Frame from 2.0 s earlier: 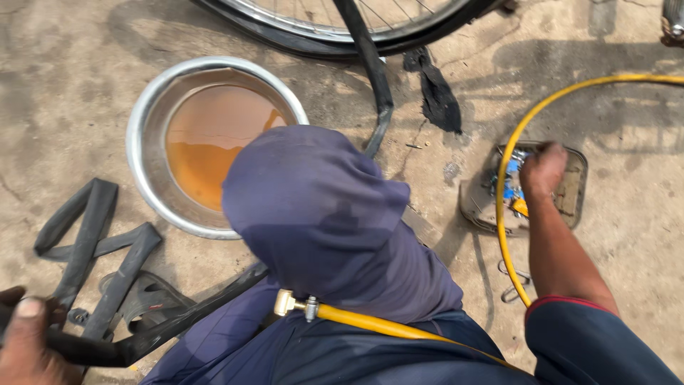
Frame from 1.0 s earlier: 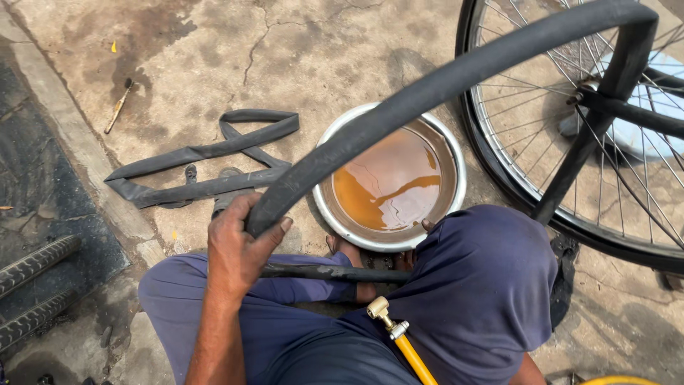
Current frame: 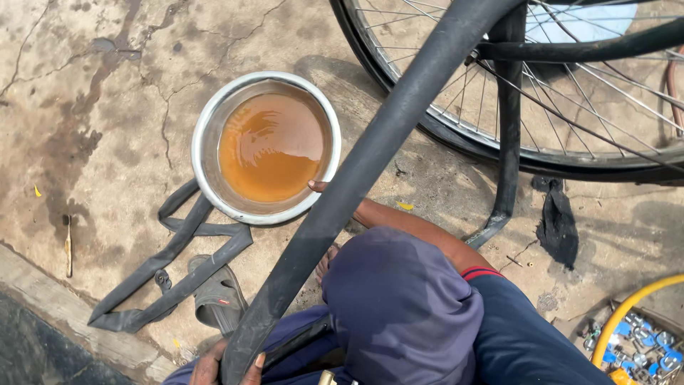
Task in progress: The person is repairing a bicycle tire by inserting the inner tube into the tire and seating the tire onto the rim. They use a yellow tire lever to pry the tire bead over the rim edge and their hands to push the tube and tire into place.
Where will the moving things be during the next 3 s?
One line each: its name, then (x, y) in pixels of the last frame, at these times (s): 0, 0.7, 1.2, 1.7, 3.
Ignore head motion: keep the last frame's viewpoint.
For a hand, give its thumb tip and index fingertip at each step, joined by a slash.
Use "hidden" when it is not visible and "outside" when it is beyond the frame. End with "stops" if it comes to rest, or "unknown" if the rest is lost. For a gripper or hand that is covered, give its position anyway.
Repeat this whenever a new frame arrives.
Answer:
black rubber inner tube: (369, 160) (259, 126) (328, 121) (323, 123) (302, 123)
left hand: (258, 349)/(234, 337) (224, 318)/(211, 321) (228, 327)/(210, 316) (229, 328)/(195, 311) outside
right hand: (314, 182)/(312, 192) (446, 190)/(447, 186) (448, 205)/(447, 200) (496, 240)/(492, 232) (510, 108)/(528, 96)

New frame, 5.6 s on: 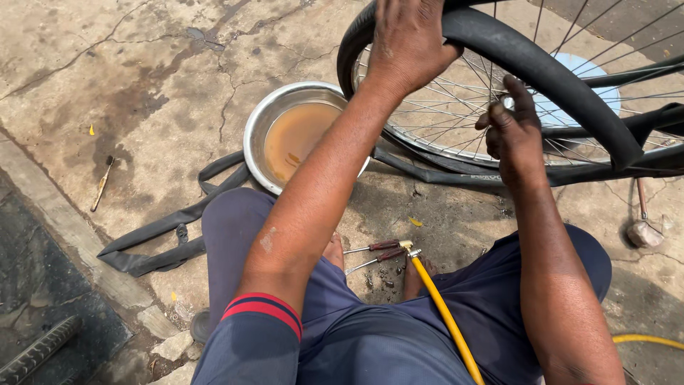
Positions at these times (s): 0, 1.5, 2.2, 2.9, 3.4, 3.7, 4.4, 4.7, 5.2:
black rubber inner tube: hidden (467, 62) (502, 62) (560, 74) (560, 88) (531, 103) (473, 121) (493, 103) (498, 72)
round metal basin: (305, 142) (296, 120) (312, 95) stops
spoked bicycle wheel with black tire: hidden (502, 106) (502, 106) (507, 93) (509, 96) (492, 85) (491, 97) (487, 121) (470, 114)
right hand: (494, 107)/(500, 90) (490, 52)/(471, 48) (490, 63)/(472, 69) (486, 127)/(479, 138) (487, 124)/(492, 137) (480, 129)/(486, 140) (443, 143)/(445, 143) (467, 99)/(451, 117) (438, 67)/(428, 75)

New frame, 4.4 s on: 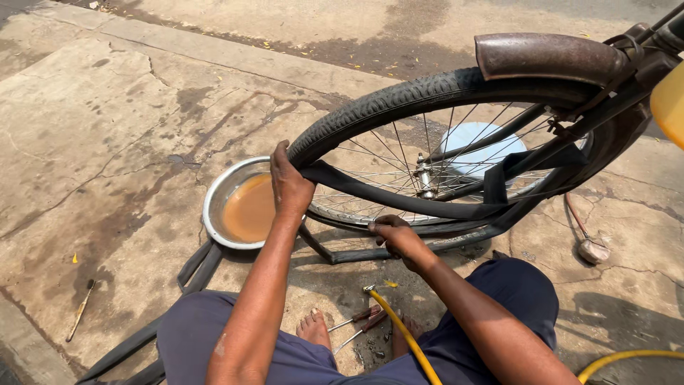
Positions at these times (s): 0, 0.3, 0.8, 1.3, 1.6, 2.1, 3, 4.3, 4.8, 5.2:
black rubber inner tube: (390, 199) (398, 183) (393, 161) (406, 175) (408, 180) (409, 183) (406, 209) (397, 209) (387, 200) (390, 204)
spoked bicycle wheel with black tire: (425, 171) (430, 191) (413, 188) (420, 202) (419, 207) (422, 205) (427, 221) (426, 221) (420, 212) (412, 214)
left hand: (315, 165)/(284, 140) (321, 190)/(293, 154) (310, 164)/(286, 146) (315, 187)/(298, 146) (306, 193)/(299, 144) (308, 181)/(290, 149) (297, 207)/(289, 163) (291, 205)/(278, 182) (280, 196)/(265, 184) (272, 194)/(264, 185)
right hand: (378, 220)/(382, 219) (373, 185)/(368, 200) (343, 167)/(340, 172) (320, 182)/(319, 182) (318, 183)/(313, 180) (314, 213)/(314, 211) (301, 235)/(299, 223) (293, 210)/(307, 201) (302, 194)/(311, 189) (300, 202)/(311, 196)

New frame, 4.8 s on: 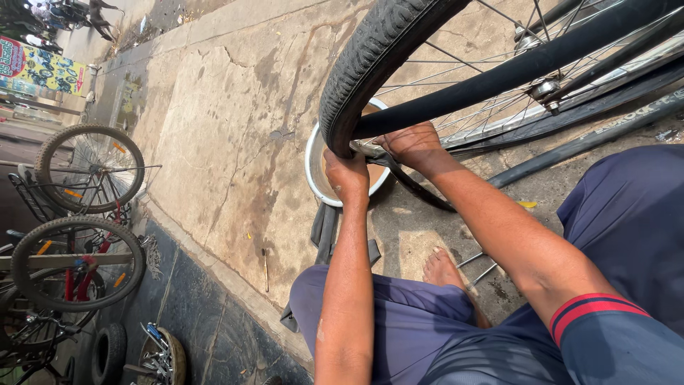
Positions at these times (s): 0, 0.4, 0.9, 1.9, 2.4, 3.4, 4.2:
black rubber inner tube: (470, 90) (477, 93) (469, 95) (468, 91) (472, 97) (474, 97) (482, 77)
right hand: (375, 139)/(382, 129) (378, 147)/(385, 135) (376, 145)/(386, 135) (382, 141)/(392, 142) (379, 141)/(385, 135) (381, 141)/(393, 137) (373, 149)/(374, 129)

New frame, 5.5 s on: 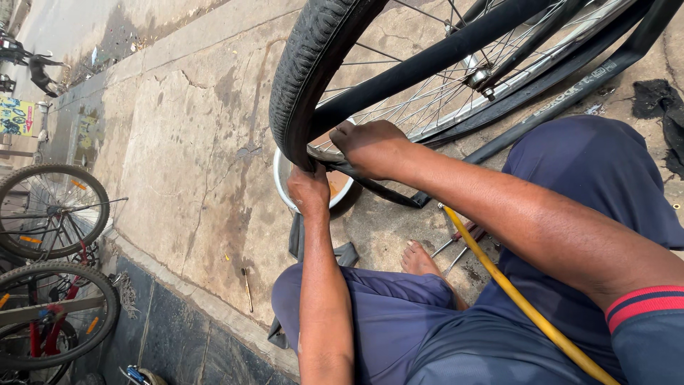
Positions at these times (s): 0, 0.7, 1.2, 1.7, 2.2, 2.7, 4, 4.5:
black rubber inner tube: (417, 67) (411, 77) (417, 76) (413, 90) (414, 91) (418, 87) (405, 68) (406, 69)
spoked bicycle wheel with black tire: (468, 58) (472, 64) (484, 55) (484, 63) (484, 66) (481, 57) (416, 55) (420, 56)
left hand: (319, 164)/(312, 164) (315, 162)/(307, 161) (328, 168)/(322, 164) (319, 165)/(312, 159) (321, 164)/(312, 156) (332, 171)/(325, 168) (337, 180)/(320, 178) (342, 178)/(321, 180)
right hand: (346, 153)/(341, 136) (364, 154)/(356, 134) (355, 134)/(368, 135) (352, 140)/(364, 142) (355, 138)/(364, 142) (355, 145)/(372, 143) (365, 152)/(360, 149) (346, 153)/(345, 151)

